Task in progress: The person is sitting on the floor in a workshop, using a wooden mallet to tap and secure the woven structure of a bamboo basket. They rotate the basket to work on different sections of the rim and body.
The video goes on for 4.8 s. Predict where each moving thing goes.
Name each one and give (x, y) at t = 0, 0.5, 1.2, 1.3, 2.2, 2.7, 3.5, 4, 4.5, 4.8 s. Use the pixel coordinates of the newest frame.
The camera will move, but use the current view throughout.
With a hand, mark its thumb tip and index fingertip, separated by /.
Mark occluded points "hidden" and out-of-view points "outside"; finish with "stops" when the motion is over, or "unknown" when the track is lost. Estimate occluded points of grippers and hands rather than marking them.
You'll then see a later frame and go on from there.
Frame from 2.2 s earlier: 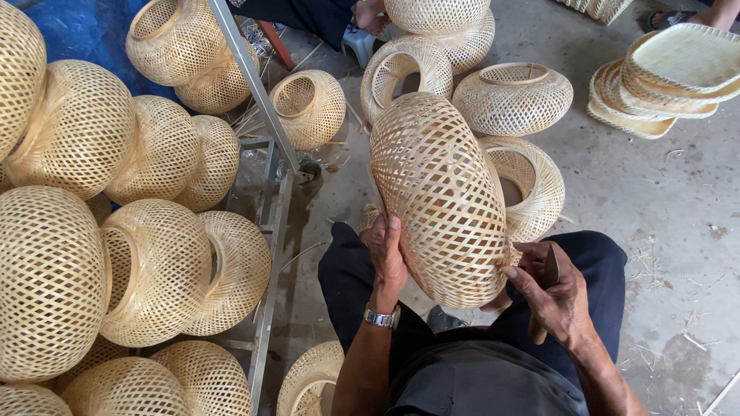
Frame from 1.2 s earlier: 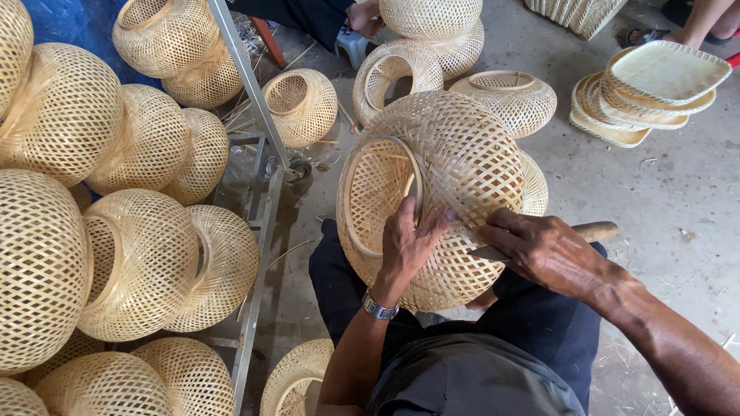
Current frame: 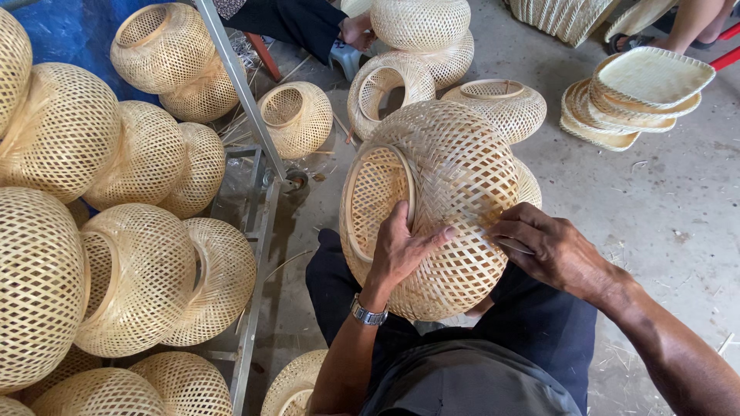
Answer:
knife with wooden handle: (523, 248) (547, 249) (544, 255) (542, 258) (535, 275) (541, 289) (528, 252) (527, 254) stops
left hand: (452, 235)/(420, 223) (457, 250)/(420, 218) (457, 250)/(421, 221) (460, 249)/(423, 220) (448, 243)/(422, 212) (440, 241)/(416, 211) (442, 241)/(423, 217) (438, 248)/(425, 218) (442, 244)/(430, 213) (438, 242)/(428, 212)
right hand: (501, 253)/(491, 232) (506, 259)/(484, 229) (508, 260)/(493, 227) (504, 264)/(489, 231) (501, 257)/(509, 233) (509, 262)/(527, 234) (472, 277)/(464, 241) (466, 274)/(462, 242) (465, 281)/(451, 247) (463, 279)/(450, 245)

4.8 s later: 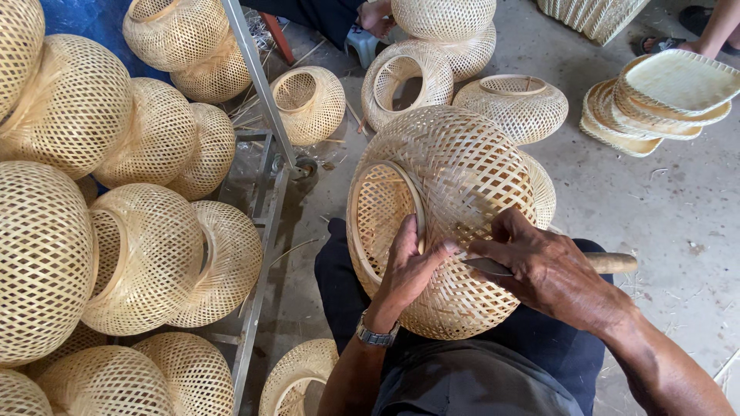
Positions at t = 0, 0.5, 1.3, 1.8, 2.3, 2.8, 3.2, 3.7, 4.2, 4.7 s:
round woven bamboo basket: (439, 217) (440, 216) (456, 211) (452, 207) (449, 202) (442, 206) (437, 191) (408, 173) (407, 182) (425, 191)
knife with wooden handle: (548, 265) (549, 261) (559, 299) (534, 315) (540, 315) (537, 316) (545, 309) (525, 292) stops
left hand: (452, 243)/(442, 211) (447, 244)/(442, 212) (445, 248)/(434, 202) (461, 239)/(436, 216) (469, 250)/(442, 217) (451, 246)/(425, 217) (444, 251)/(419, 219) (449, 254)/(410, 221) (438, 250)/(405, 221) (420, 247)/(398, 217)
right hand: (476, 281)/(465, 246) (481, 277)/(472, 246) (524, 277)/(538, 230) (486, 310)/(492, 257) (480, 306)/(492, 256) (470, 304)/(487, 251) (528, 274)/(522, 236) (495, 278)/(509, 224) (503, 263)/(511, 227) (506, 270)/(500, 236)

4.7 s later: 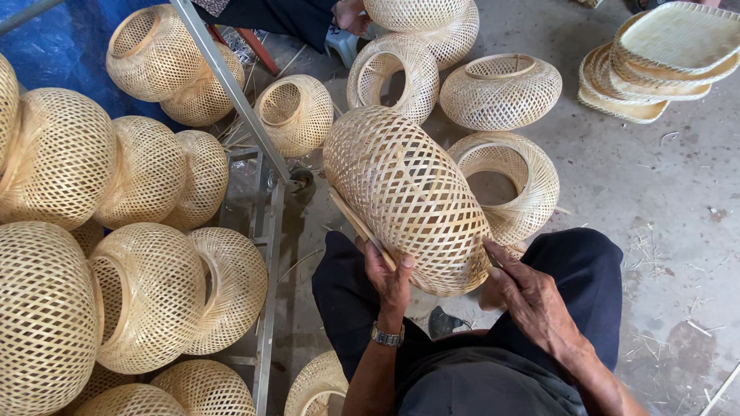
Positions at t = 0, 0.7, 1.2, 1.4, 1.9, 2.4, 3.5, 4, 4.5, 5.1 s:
round woven bamboo basket: (407, 200) (396, 196) (429, 224) (438, 230) (437, 223) (438, 221) (438, 220) (462, 200) (463, 209) (415, 221)
knife with wooden handle: (520, 289) (511, 288) (553, 301) (559, 309) (565, 306) (530, 292) (539, 296) (541, 277) (545, 289) (544, 299)
left hand: (409, 258)/(386, 228) (416, 261)/(388, 231) (421, 249)/(409, 226) (427, 246)/(416, 229) (390, 238)/(403, 232) (393, 238)/(405, 236) (379, 235)/(398, 236) (373, 223)/(406, 209) (387, 199)/(421, 194) (346, 235)/(369, 220)
right hand: (498, 272)/(488, 238) (475, 273)/(471, 230) (493, 276)/(485, 241) (496, 284)/(490, 248) (550, 253)/(547, 231) (481, 275)/(486, 255) (506, 248)/(513, 234) (523, 249)/(517, 228) (514, 262)/(516, 234) (538, 257)/(519, 253)

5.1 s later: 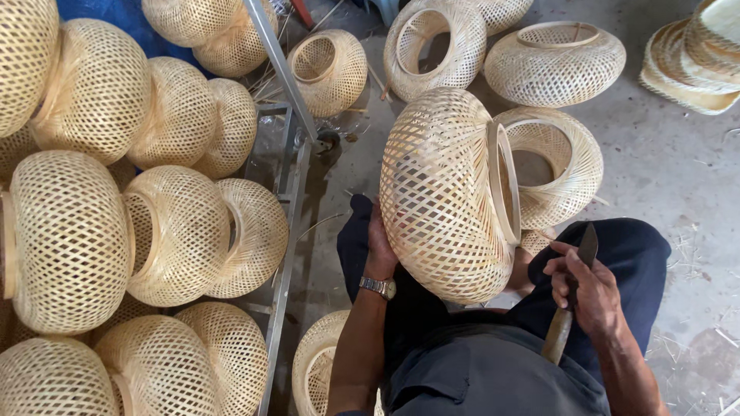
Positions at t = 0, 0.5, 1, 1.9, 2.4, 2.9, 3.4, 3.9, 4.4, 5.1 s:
round woven bamboo basket: (449, 195) hidden hidden (416, 168) (419, 170) hidden hidden hidden (415, 170) (423, 174)
knife with wooden handle: (570, 295) (539, 289) (492, 289) (492, 282) (495, 286) (528, 277) (499, 275) (483, 273) (491, 277) (507, 277)
right hand: (573, 252)/(553, 245) (516, 278)/(516, 247) (472, 285)/(476, 235) (466, 273)/(456, 230) (469, 272)/(454, 237) (508, 237)/(511, 211) (476, 271)/(485, 221) (462, 270)/(467, 217) (455, 282)/(452, 233) (487, 258)/(485, 229)

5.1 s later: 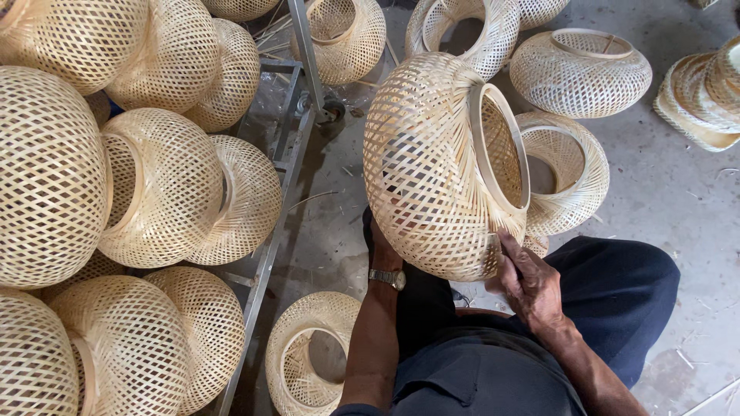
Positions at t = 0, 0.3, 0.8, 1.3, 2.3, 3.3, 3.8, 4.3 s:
round woven bamboo basket: (445, 166) (443, 167) (450, 170) (461, 168) (489, 163) (474, 163) (478, 166) (470, 171)
knife with wooden handle: (520, 283) (511, 273) (521, 278) (660, 256) (554, 291) (596, 307) (597, 311) (618, 271)
right hand: (501, 261)/(504, 232) (491, 270)/(496, 222) (493, 273)/(478, 241) (655, 202)/(676, 179) (508, 289)/(520, 260) (527, 289)/(540, 235) (524, 288)/(508, 247) (589, 251)/(617, 207)

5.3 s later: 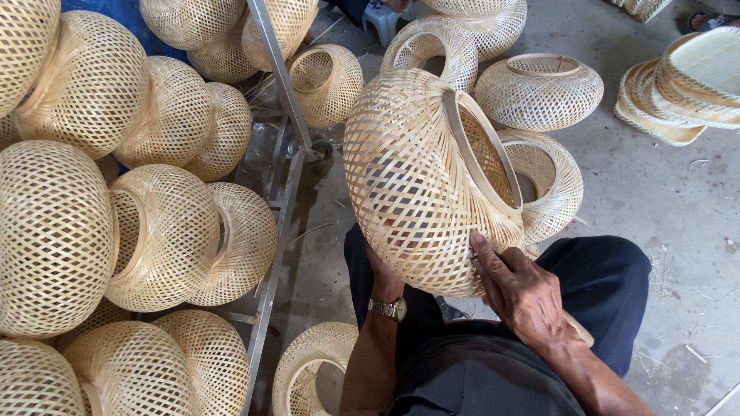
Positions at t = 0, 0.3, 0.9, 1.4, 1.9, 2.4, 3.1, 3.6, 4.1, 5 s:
round woven bamboo basket: (432, 183) (437, 192) (454, 194) (473, 215) (481, 224) (479, 219) (468, 202) (464, 213) (463, 203) (461, 207)
knife with wooden handle: (539, 298) (543, 283) (528, 264) (555, 256) (562, 248) (544, 248) (533, 284) (562, 267) (567, 302) (523, 277)
left hand: (371, 231)/(390, 212) (374, 229)/(392, 213) (386, 227)/(402, 214) (400, 221)/(414, 212) (409, 221)/(422, 216) (399, 215)/(416, 209) (395, 207)/(420, 206) (400, 215)/(417, 204) (379, 219)/(400, 204) (386, 220)/(410, 210)
right hand: (480, 275)/(477, 233) (513, 256)/(515, 222) (492, 262)/(494, 237) (496, 267)/(488, 244) (511, 263)/(493, 241) (515, 248)/(516, 221) (496, 279)/(504, 259) (524, 261)/(528, 242) (529, 277)/(527, 262) (481, 285)/(486, 260)

